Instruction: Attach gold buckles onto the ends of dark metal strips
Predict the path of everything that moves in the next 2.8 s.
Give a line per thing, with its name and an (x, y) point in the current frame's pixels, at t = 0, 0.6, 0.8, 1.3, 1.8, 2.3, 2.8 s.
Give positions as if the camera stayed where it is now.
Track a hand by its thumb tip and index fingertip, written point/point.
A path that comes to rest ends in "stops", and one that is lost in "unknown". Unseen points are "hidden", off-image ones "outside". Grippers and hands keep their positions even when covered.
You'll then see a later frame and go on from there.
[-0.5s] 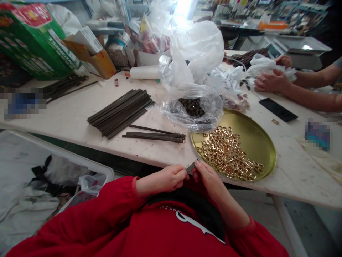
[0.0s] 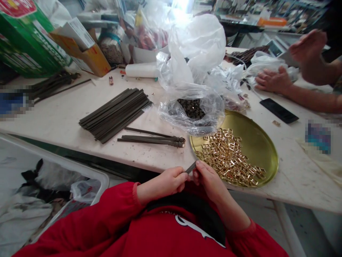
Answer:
dark strip with gold buckle: (191, 168) (197, 180) (198, 185) (197, 185) (190, 178) (188, 183) (187, 176)
left hand: (188, 177)/(186, 183) (192, 189)/(191, 195) (196, 194)/(196, 195) (191, 194)/(194, 191) (187, 183)/(193, 181) (182, 190)/(189, 188) (184, 181)/(183, 188)
right hand: (196, 162)/(196, 173) (206, 172)/(204, 186) (202, 179)/(204, 190) (200, 180)/(203, 190) (194, 180)/(192, 178) (200, 181)/(194, 183) (192, 169)/(193, 174)

